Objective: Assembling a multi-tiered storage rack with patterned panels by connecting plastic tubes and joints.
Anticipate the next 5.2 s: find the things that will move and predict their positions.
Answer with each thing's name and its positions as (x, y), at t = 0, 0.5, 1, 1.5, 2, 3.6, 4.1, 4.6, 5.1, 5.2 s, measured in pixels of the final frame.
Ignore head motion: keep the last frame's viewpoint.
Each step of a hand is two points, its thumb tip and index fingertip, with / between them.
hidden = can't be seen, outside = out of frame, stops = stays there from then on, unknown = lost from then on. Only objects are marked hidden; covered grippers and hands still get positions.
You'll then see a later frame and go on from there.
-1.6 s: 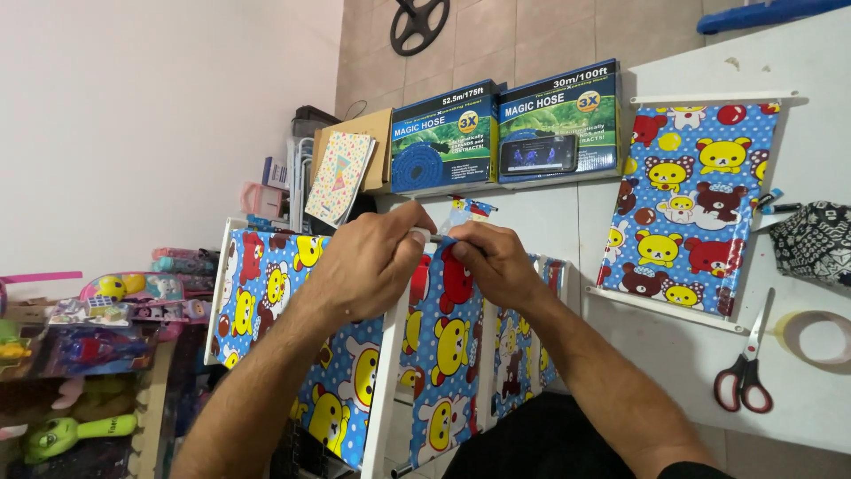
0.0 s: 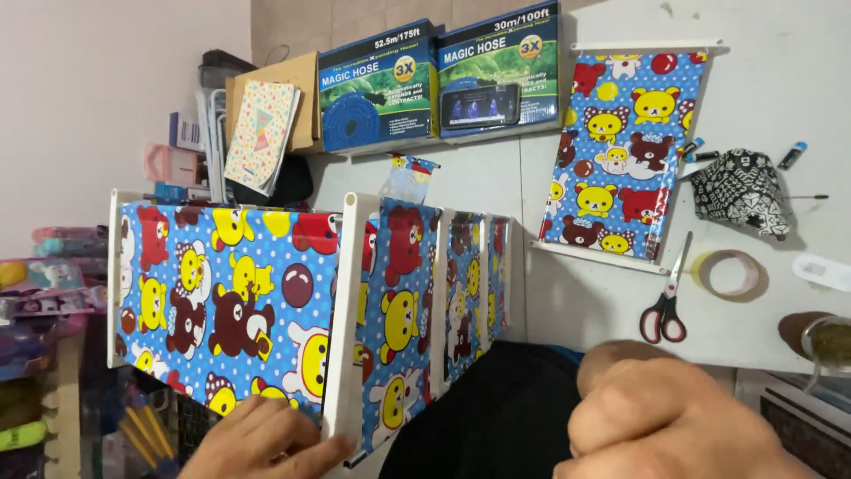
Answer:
multi-tier storage rack with blue bear-print panels: (326, 313) (330, 278) (340, 252) (347, 257) (341, 257) (367, 231) (329, 337) (403, 324) (371, 312) (363, 324)
left hand: (347, 462)/(338, 437) (360, 426)/(355, 414) (378, 407)/(376, 401) (382, 417)/(376, 403) (381, 413)/(379, 390) (205, 342)/(196, 338) (165, 344)/(182, 317) (190, 351)/(219, 309) (151, 324)/(197, 274) (143, 327)/(197, 276)

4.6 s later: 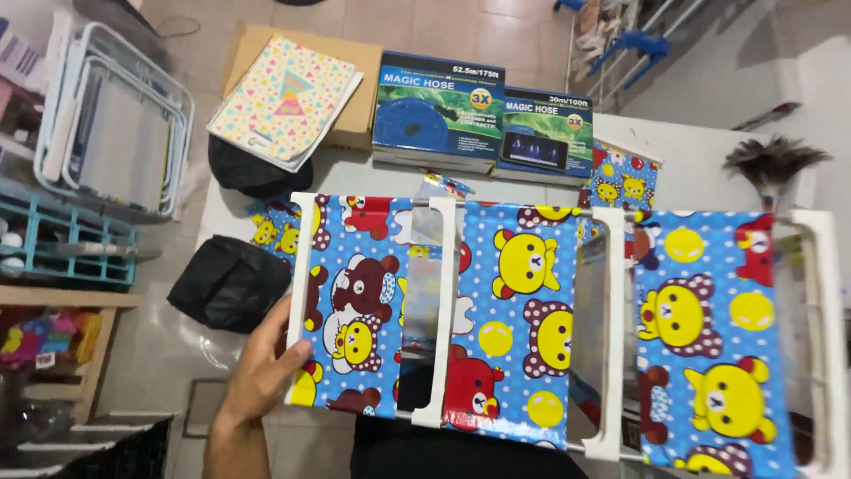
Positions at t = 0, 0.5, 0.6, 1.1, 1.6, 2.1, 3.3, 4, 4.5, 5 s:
multi-tier storage rack with blue bear-print panels: (539, 326) (515, 310) (510, 323) (503, 344) (495, 351) (503, 350) (504, 351) (504, 328) stops
left hand: (311, 345)/(318, 294) (290, 289)/(325, 235) (284, 291)/(322, 239) (295, 297)/(313, 256) (326, 170)/(349, 192) (351, 144)/(409, 173) (338, 147)/(357, 135) (276, 329)/(307, 267) (286, 323)/(311, 264) (308, 335)/(312, 268)

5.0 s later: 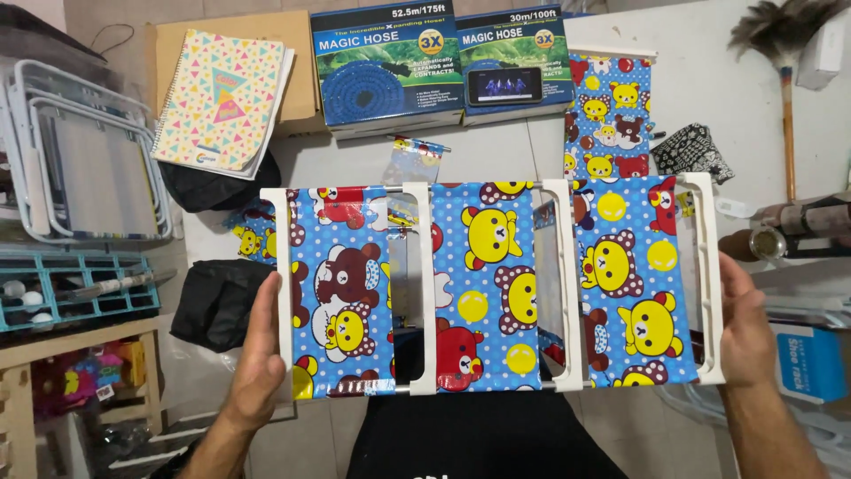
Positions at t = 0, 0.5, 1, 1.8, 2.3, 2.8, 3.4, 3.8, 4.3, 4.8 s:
multi-tier storage rack with blue bear-print panels: (495, 286) (496, 282) (483, 272) (461, 289) (516, 278) (522, 265) (533, 264) (540, 266) (485, 315) (572, 196)
left hand: (277, 358)/(277, 279) (409, 264)/(408, 237) (495, 445)/(500, 415) (427, 476)/(462, 463) (496, 472)/(493, 429) (516, 448)/(499, 402) (552, 471)/(526, 421) outside/(552, 443) (739, 332)/(695, 328) (840, 391)/(745, 327)
right hand: (755, 297)/(709, 250) (542, 368)/(546, 357) (482, 188)/(475, 181) (564, 209)/(563, 230) (679, 247)/(652, 258) (691, 232)/(658, 249) (687, 233)/(658, 244) (694, 229)/(662, 247) (828, 261)/(727, 116) (806, 193)/(822, 174)

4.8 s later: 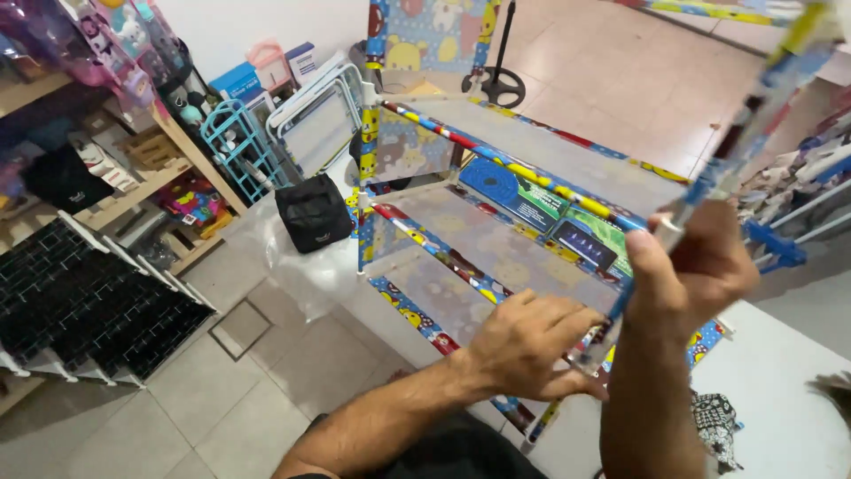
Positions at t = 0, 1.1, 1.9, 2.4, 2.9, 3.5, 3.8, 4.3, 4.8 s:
multi-tier storage rack with blue bear-print panels: (545, 213) (540, 243) (472, 284) (468, 262) (475, 296) (471, 257) (476, 261) (459, 288) (455, 282)
left hand: (599, 370)/(576, 310) (487, 220)/(481, 216) (322, 167)/(347, 165) (320, 158)/(352, 162) (330, 163)/(361, 168) (334, 163)/(363, 168) (335, 171)/(363, 173) (344, 144)/(361, 152) (410, 121)/(423, 154)
right hand: (645, 229)/(662, 230) outside/(756, 441) (670, 428)/(672, 412) (646, 364)/(641, 367) (671, 455)/(621, 461) (630, 351)/(627, 354) (628, 360)/(631, 363) (687, 411)/(680, 398) (681, 306)/(644, 297)

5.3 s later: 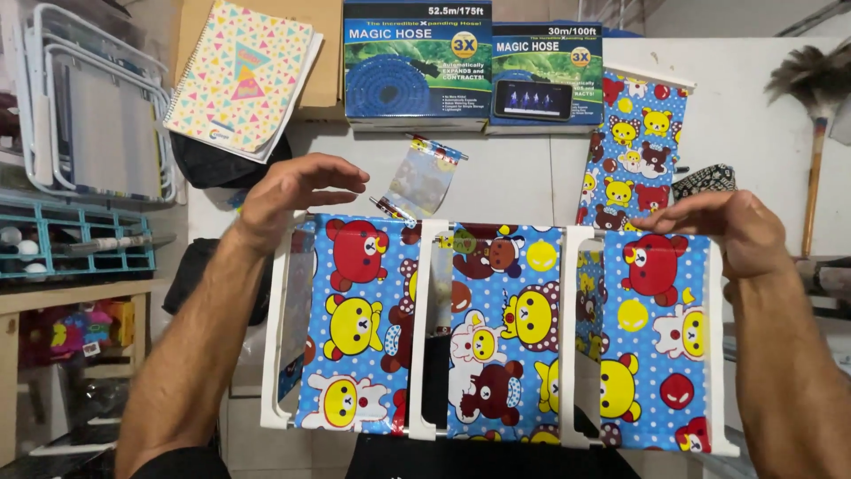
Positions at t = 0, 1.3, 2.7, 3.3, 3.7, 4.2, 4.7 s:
multi-tier storage rack with blue bear-print panels: (503, 333) (520, 314) (523, 305) (515, 302) (510, 306) (506, 327) (511, 322)
left hand: (295, 184)/(355, 178) (274, 363)/(292, 277) (366, 417)/(347, 395) (360, 411)/(316, 379) (347, 419)/(320, 387) (368, 222)/(363, 210) (376, 219)/(363, 228)
right hand: (739, 194)/(671, 217) (727, 311)/(676, 335) (609, 282)/(605, 249) (370, 206)/(381, 210) (368, 208)/(377, 207) (399, 243)/(401, 225) (411, 236)/(414, 229)

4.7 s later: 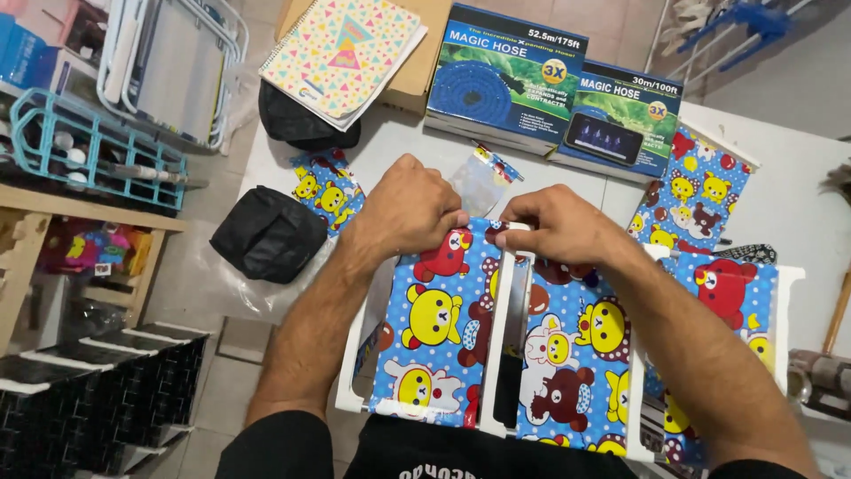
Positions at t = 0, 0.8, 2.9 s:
left hand: (468, 213)/(449, 220) (334, 279)/(331, 286) unknown
right hand: (499, 237)/(500, 232) (624, 238)/(627, 226) (609, 269)/(598, 268)

